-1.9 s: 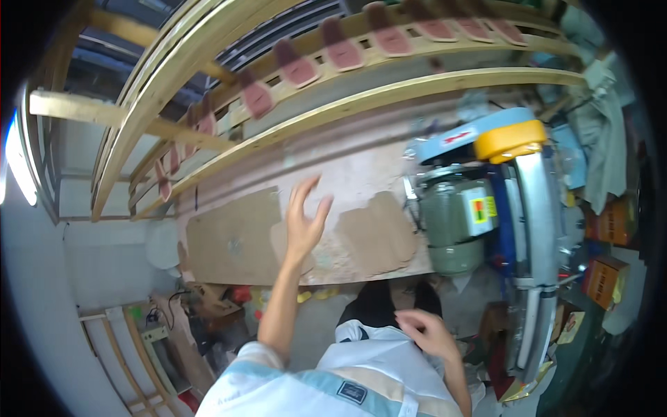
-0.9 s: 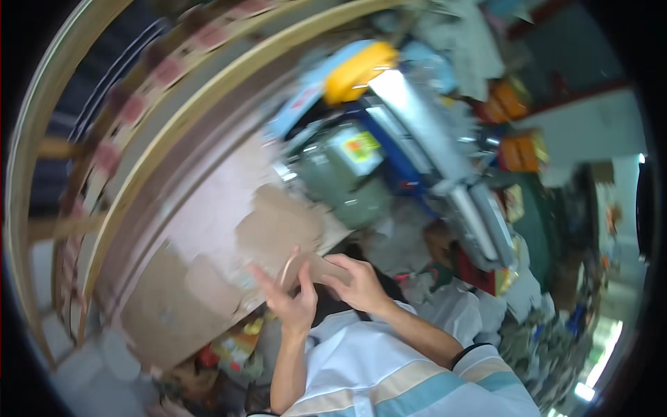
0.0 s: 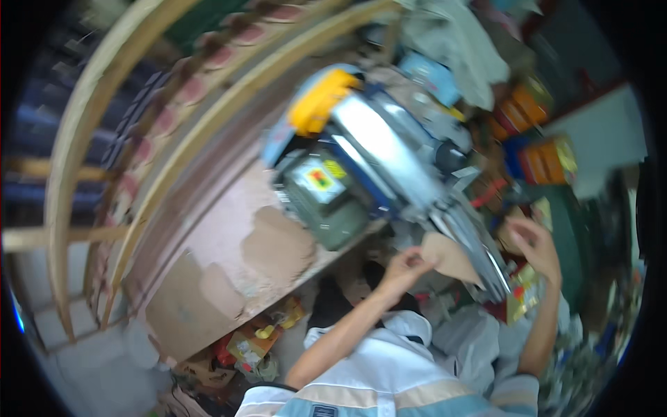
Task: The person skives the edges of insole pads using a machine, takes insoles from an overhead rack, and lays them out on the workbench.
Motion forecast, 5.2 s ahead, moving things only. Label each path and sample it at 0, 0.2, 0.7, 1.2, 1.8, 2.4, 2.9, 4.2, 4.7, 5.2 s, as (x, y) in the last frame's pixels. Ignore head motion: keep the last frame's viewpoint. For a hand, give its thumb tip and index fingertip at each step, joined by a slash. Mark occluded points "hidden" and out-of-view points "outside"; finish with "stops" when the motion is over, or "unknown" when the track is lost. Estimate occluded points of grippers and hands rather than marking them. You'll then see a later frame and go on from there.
tan insole with red underside: (450, 259) (436, 274) (148, 276) (80, 305) (58, 251) stops
tan insole with red underside: hidden hidden hidden hidden (234, 277) (233, 284) (298, 248) (436, 270) (84, 316) (60, 266)
left hand: (434, 262)/(429, 254) (420, 277)/(418, 270) (163, 303)/(152, 301) (94, 324)/(95, 332) (91, 303)/(72, 310) (241, 317)/(225, 316) (249, 323)/(244, 324) (420, 272)/(422, 268) (98, 331)/(88, 334) (66, 284)/(61, 283)
right hand: (514, 237)/(511, 223) (524, 247)/(523, 232) (443, 252)/(438, 232) (325, 274)/(324, 255) (246, 293)/(253, 282) (251, 295)/(249, 287) (315, 279)/(319, 257) (524, 256)/(524, 243) (423, 245)/(418, 229) (291, 289)/(292, 273)

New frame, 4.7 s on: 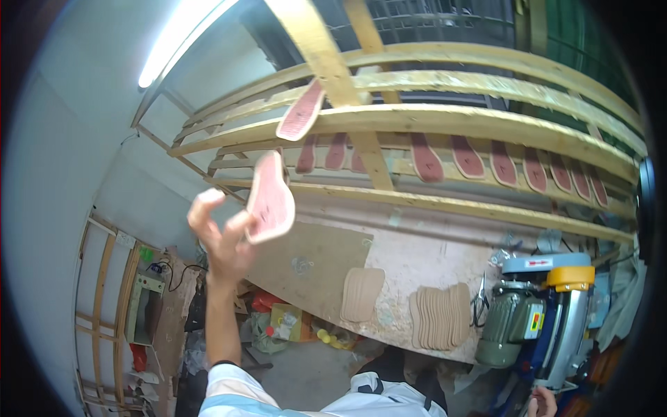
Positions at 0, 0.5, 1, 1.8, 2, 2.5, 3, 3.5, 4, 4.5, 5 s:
tan insole with red underside: (270, 198) (272, 118) (263, 123) stops
tan insole with red underside: hidden hidden (373, 297) (453, 343) (565, 409) outside (490, 412) (198, 185) (235, 126) stops
tan insole with red underside: hidden hidden hidden hidden hidden hidden hidden hidden hidden (367, 293) (404, 321)
left hand: (260, 222)/(250, 216) (252, 135)/(251, 128) (274, 234)/(242, 203) (440, 342)/(432, 300) (465, 361)/(476, 336) (504, 416)/(503, 410) (483, 412)/(481, 406) (196, 212)/(188, 212) (222, 144)/(211, 125) (288, 289)/(266, 264) (406, 314)/(396, 280)
right hand: (534, 400)/(538, 389) (463, 367)/(468, 356) (368, 308)/(383, 306) (448, 365)/(468, 352) unknown

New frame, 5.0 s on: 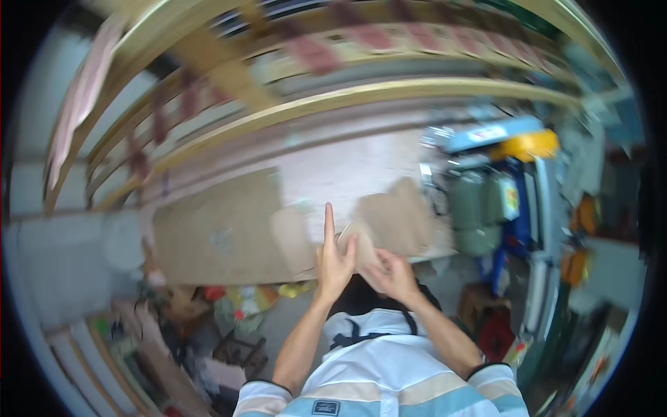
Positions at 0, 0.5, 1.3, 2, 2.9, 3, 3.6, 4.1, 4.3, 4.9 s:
tan insole with red underside: (361, 248) (565, 280) (516, 301) outside hidden hidden hidden hidden hidden hidden
tan insole with red underside: hidden hidden hidden hidden (339, 257) (348, 254) (548, 287) (510, 294) (512, 292) outside
left hand: (359, 240)/(327, 208) (482, 274)/(482, 255) (500, 301)/(497, 291) (185, 29)/outside (343, 252)/(310, 228) (360, 255)/(331, 228) (507, 291)/(506, 278) (504, 285)/(497, 282) (503, 295)/(499, 287) outside
right hand: (366, 266)/(369, 252) (563, 291)/(569, 276) (561, 296)/(562, 286) (505, 268)/(501, 255) (354, 272)/(355, 260) (364, 273)/(365, 259) (553, 297)/(555, 286) (558, 292)/(559, 283) (559, 298)/(561, 289) (544, 280)/(543, 268)

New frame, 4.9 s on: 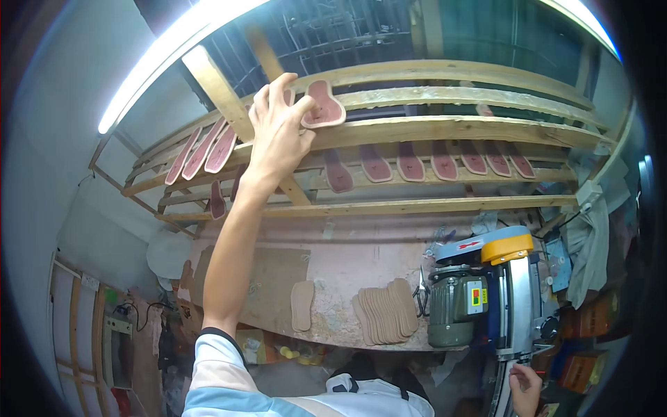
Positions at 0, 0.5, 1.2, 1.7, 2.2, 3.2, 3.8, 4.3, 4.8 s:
tan insole with red underside: (303, 304) (303, 295) (359, 316) (545, 392) (498, 391) (370, 97) hidden hidden hidden
tan insole with red underside: hidden hidden hidden hidden hidden (302, 296) (303, 301) (387, 325) (540, 395)
left hand: (309, 128)/(312, 107) (311, 305)/(289, 285) (357, 342)/(331, 308) (428, 370)/(436, 354) (492, 389)/(487, 384) (357, 126)/(354, 99) (310, 319)/(290, 299) (378, 354)/(359, 316) (426, 372)/(432, 354)
right hand: (513, 378)/(515, 368) (379, 367)/(379, 358) (356, 334)/(364, 325) (549, 391)/(558, 379) (536, 396)/(542, 385) (517, 377)/(521, 365) (448, 376)/(448, 364) (384, 345)/(392, 334) (544, 399)/(554, 385)

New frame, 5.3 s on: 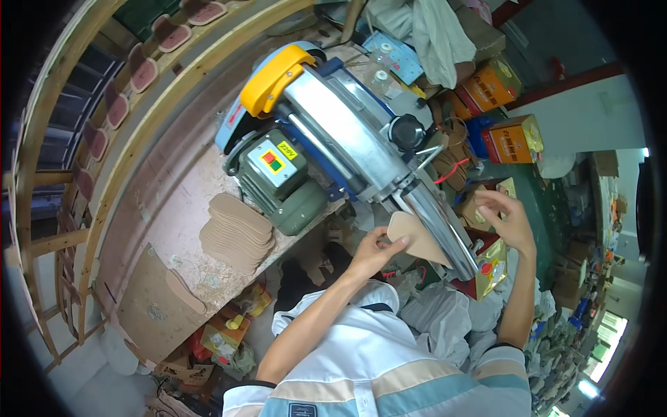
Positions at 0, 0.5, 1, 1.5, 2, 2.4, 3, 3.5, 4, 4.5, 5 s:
tan insole with red underside: (417, 238) (124, 198) hidden (54, 77) stops
tan insole with red underside: hidden hidden (144, 324) (144, 324) (190, 290) (236, 260) (494, 192) (462, 220) (398, 258) hidden (92, 14)
left hand: (402, 240)/(395, 235) (103, 252)/(78, 255) unknown
right hand: (480, 211)/(476, 195) (472, 223)/(468, 206) (441, 226)/(437, 208) (391, 251)/(386, 233) (282, 317)/(274, 305) (236, 276)/(238, 261) (489, 205)/(500, 177) (462, 219)/(458, 208) (482, 221)/(479, 211) (472, 221)/(469, 208) (427, 236)/(424, 224)

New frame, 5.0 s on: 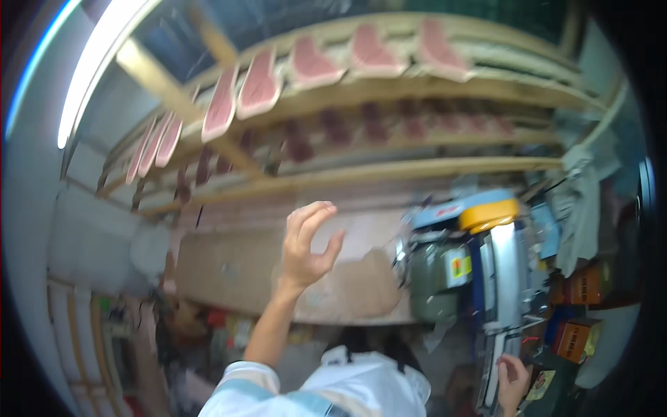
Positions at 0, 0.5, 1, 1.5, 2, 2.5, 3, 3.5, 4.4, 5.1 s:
tan insole with red underside: (279, 284) (280, 283) (392, 315) (550, 358) (508, 370) (463, 359) (495, 32) hidden hidden hidden
tan insole with red underside: hidden hidden hidden hidden hidden hidden hidden (394, 272) (431, 295) (517, 363)
left hand: (336, 229)/(323, 205) (289, 304)/(265, 290) (387, 340)/(356, 301) (456, 367)/(463, 340) (476, 359)/(471, 357) (446, 361)/(446, 350) (496, 58)/(497, 35) (362, 260)/(356, 232) (363, 301)/(361, 285) (468, 361)/(468, 356)
right hand: (500, 365)/(502, 357) (438, 349)/(437, 343) (389, 325)/(390, 319) (549, 364)/(559, 351) (521, 368)/(523, 355) (534, 368)/(537, 356) (529, 370)/(533, 357) (386, 344)/(386, 328) (420, 327)/(445, 300) (520, 368)/(523, 357)

